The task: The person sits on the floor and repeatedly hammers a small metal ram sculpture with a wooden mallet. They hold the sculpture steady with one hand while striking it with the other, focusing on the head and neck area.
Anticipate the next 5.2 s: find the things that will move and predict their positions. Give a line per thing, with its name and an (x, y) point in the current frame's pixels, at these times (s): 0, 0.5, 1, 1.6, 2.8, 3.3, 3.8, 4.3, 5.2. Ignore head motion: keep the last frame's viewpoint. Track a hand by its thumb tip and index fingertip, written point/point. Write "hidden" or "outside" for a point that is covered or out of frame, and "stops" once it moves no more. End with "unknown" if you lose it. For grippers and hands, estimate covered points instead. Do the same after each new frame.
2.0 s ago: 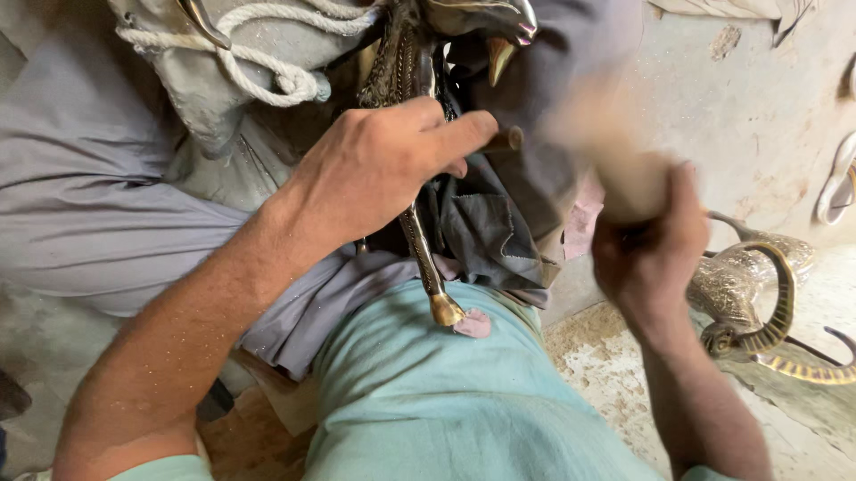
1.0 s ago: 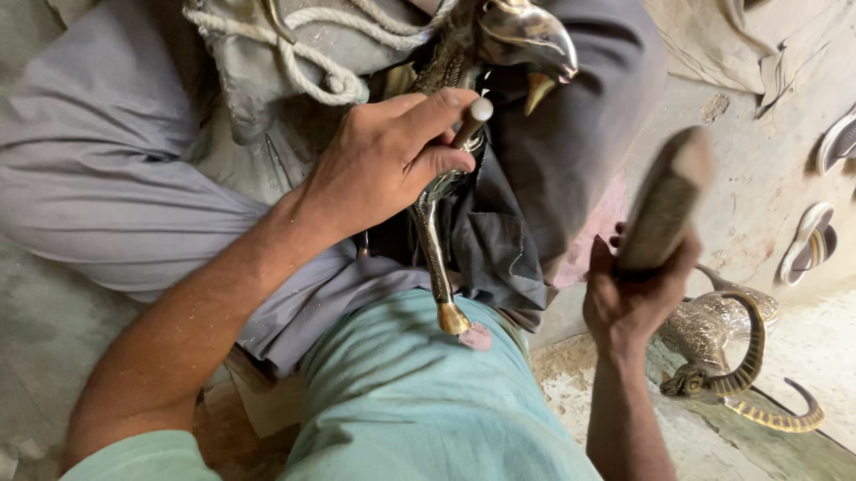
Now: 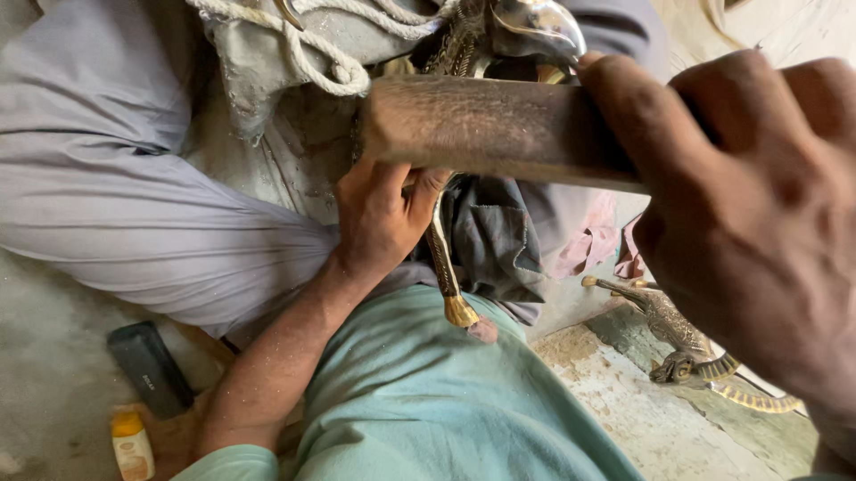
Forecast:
wooden block mallet: (535, 131) (654, 121) (623, 64) (619, 68) (615, 72) (601, 32) (545, 15) (628, 135) (649, 39)
small metal chisel: (491, 135) (489, 143) (402, 104) (464, 114) (483, 103) (403, 98) (432, 105) (518, 114) (481, 100)
left hand: (448, 166)/(429, 137) (473, 159)/(485, 133) (444, 125)/(411, 97) (485, 137)/(461, 108) (478, 144)/(471, 97) (440, 116)/(420, 112) (458, 120)/(428, 109) (490, 131)/(512, 97) (484, 145)/(472, 100)
right hand: (666, 149)/(615, 58) (684, 166)/(691, 96) (732, 107)/(732, 36) (718, 81)/(704, 9) (721, 96)/(705, 55) (705, 56)/outside outside (690, 171)/(696, 133) (662, 107)/(675, 63)

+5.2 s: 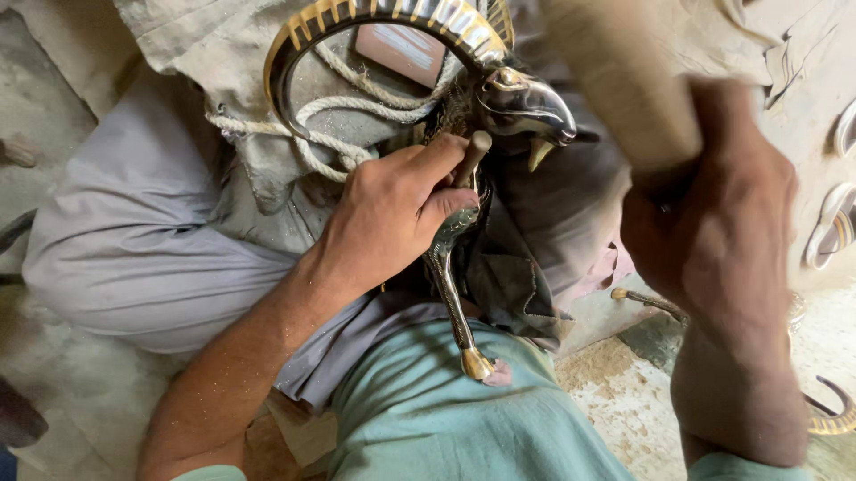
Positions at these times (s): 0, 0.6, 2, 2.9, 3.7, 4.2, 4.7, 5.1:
wooden block mallet: (635, 94) (621, 242) (541, 217) (561, 282) (748, 215) (633, 143) (618, 178) (633, 210)
small metal chisel: (472, 158) (512, 194) (384, 214) (503, 264) (466, 176) (442, 177) (449, 189) (483, 212)
left hand: (478, 200)/(463, 158) (486, 208)/(520, 183) (430, 180)/(415, 161) (469, 229)/(489, 233) (467, 201)/(464, 163) (455, 205)/(448, 165) (462, 213)/(459, 176) (462, 211)/(479, 200)
right hand: (655, 159)/(664, 117) (600, 294)/(640, 274) (640, 244)/(656, 227) (577, 276)/(599, 269) (658, 256)/(730, 236) (665, 175)/(661, 141) (683, 224)/(705, 197) (618, 245)/(647, 224)

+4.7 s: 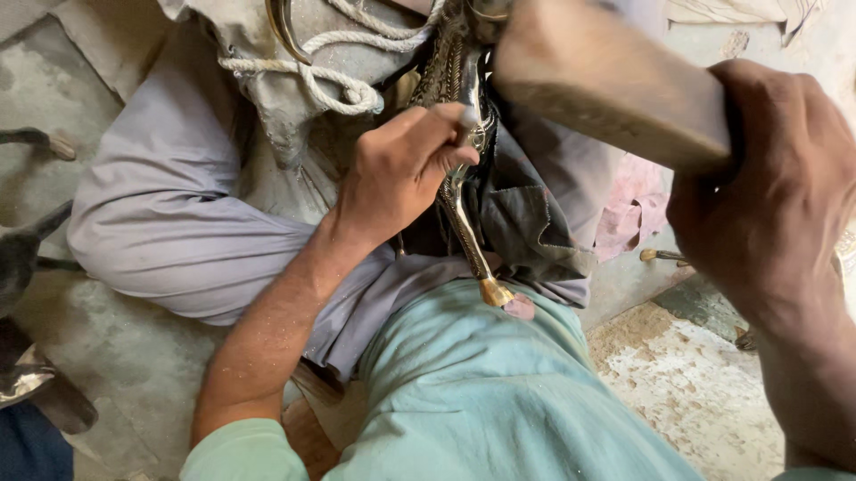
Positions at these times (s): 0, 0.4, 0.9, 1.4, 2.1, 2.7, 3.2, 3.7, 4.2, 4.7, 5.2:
wooden block mallet: (629, 91) (651, 134) (587, 196) (698, 97) (556, 100) (652, 114) (649, 122) (614, 134) (636, 126) (678, 139) (646, 135)
small metal chisel: (463, 130) (499, 150) (515, 186) (444, 120) (436, 150) (450, 95) (533, 112) (533, 113) (541, 118) (544, 122) (547, 114)
left hand: (479, 153)/(471, 114) (479, 154)/(493, 137) (477, 166)/(501, 162) (463, 151)/(448, 105) (456, 159)/(444, 133) (474, 116)/(460, 66) (521, 133)/(546, 84) (529, 131)/(548, 84) (532, 140)/(554, 100) (529, 143)/(556, 104) (523, 135)/(556, 93)
right hand: (703, 125)/(720, 86) (641, 176)/(667, 142) (605, 200)/(634, 182) (651, 156)/(706, 129) (647, 92)/(641, 64) (648, 190)/(686, 130) (670, 163)/(701, 117) (645, 170)/(668, 119) (648, 173)/(677, 125) (646, 195)/(669, 149) (646, 188)/(669, 143)

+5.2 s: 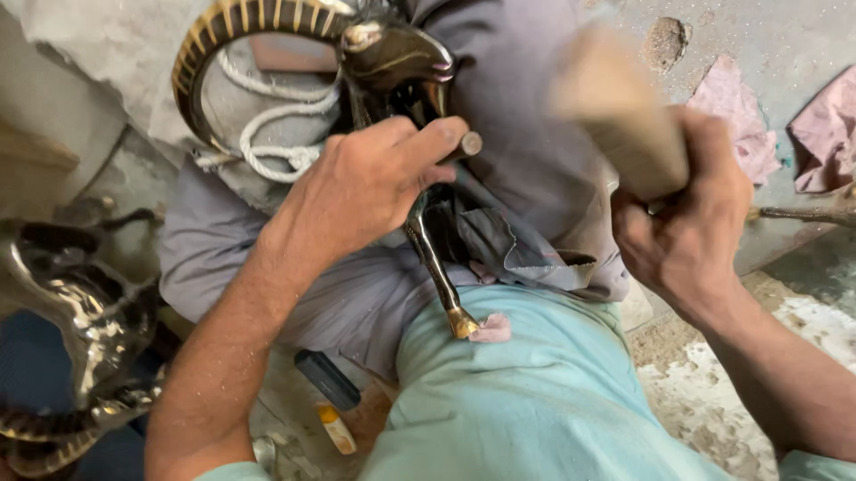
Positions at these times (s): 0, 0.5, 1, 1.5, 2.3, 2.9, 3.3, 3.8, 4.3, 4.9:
wooden block mallet: (626, 118) (650, 105) (468, 106) (442, 93) (457, 126) (533, 108) (523, 109) (594, 100) (443, 148) (514, 89)
small metal chisel: (460, 148) (384, 149) (359, 188) (365, 174) (376, 171) (386, 169) (388, 156) (362, 191) (368, 192) (376, 194)
left hand: (445, 173)/(458, 128) (414, 170)/(379, 125) (394, 180)/(368, 170) (397, 181)/(371, 169) (401, 186)/(374, 165) (408, 187)/(379, 153) (404, 177)/(375, 142) (392, 196)/(362, 182) (397, 198)/(378, 180) (397, 200)/(373, 179)
right hand: (643, 181)/(654, 126) (640, 167)/(654, 106) (613, 88)/(560, 49) (588, 113)/(530, 73) (565, 100)/(533, 60) (632, 149)/(579, 86) (655, 123)/(599, 71) (593, 140)/(519, 96) (556, 153)/(483, 96) (587, 119)/(511, 85)

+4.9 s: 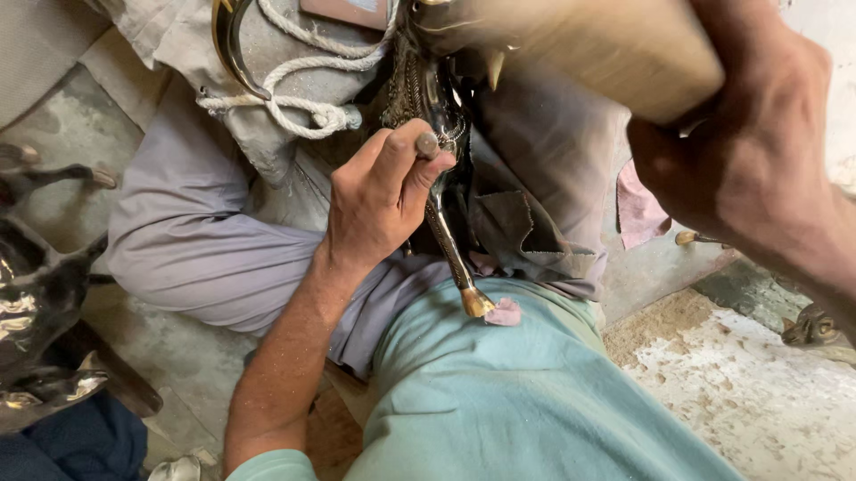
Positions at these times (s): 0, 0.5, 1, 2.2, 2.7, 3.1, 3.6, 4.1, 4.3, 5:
wooden block mallet: (622, 51) (596, 86) (587, 123) (596, 108) (593, 164) (592, 170) (613, 151) (486, 162) (488, 163) (513, 144)
small metal chisel: (425, 148) (434, 149) hidden (428, 158) (425, 159) (422, 160) (417, 160) (428, 163) (432, 164) (443, 167)
left hand: (448, 158)/(426, 132) (449, 165)/(434, 133) (454, 154)/(452, 118) (448, 169)/(431, 136) (452, 173)/(446, 145) (454, 173)/(447, 146) (439, 168)/(428, 146) (442, 178)/(445, 168) (443, 179)/(441, 164) (434, 171)/(441, 156)
right hand: (679, 92)/(633, 41) (697, 119)/(662, 78) (681, 118)/(660, 96) (664, 107)/(656, 96) (663, 162)/(668, 139) (666, 169)/(666, 147) (644, 213)/(710, 182) (560, 241)/(598, 191) (566, 241)/(606, 186) (574, 254)/(605, 210)

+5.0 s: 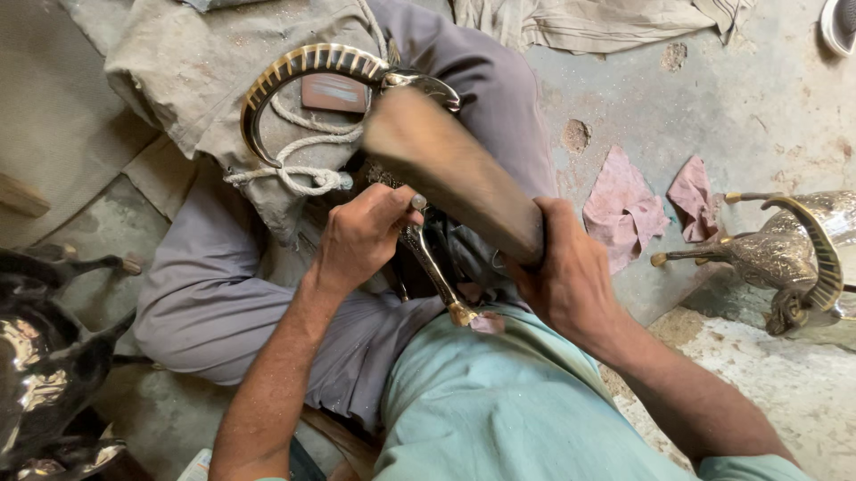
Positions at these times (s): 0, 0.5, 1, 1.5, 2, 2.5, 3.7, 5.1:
wooden block mallet: (461, 176) (458, 168) (492, 175) (491, 187) (457, 202) (457, 201) (576, 139) (305, 225)
small metal chisel: (416, 204) (404, 204) (423, 201) (428, 204) hidden hidden (334, 196) hidden
left hand: (410, 209)/(412, 196) (408, 208)/(405, 188) (421, 207)/(427, 184) (415, 214)/(426, 191) (419, 214)/(432, 196) (421, 218)/(430, 206) (370, 195)/(344, 183) (412, 238)/(404, 238)
right hand: (528, 253)/(536, 209) (513, 244)/(535, 204) (512, 252)/(547, 216) (520, 260)/(538, 217) (516, 266)/(531, 223) (515, 270)/(544, 216) (549, 230)/(585, 188) (390, 179)/(349, 135)

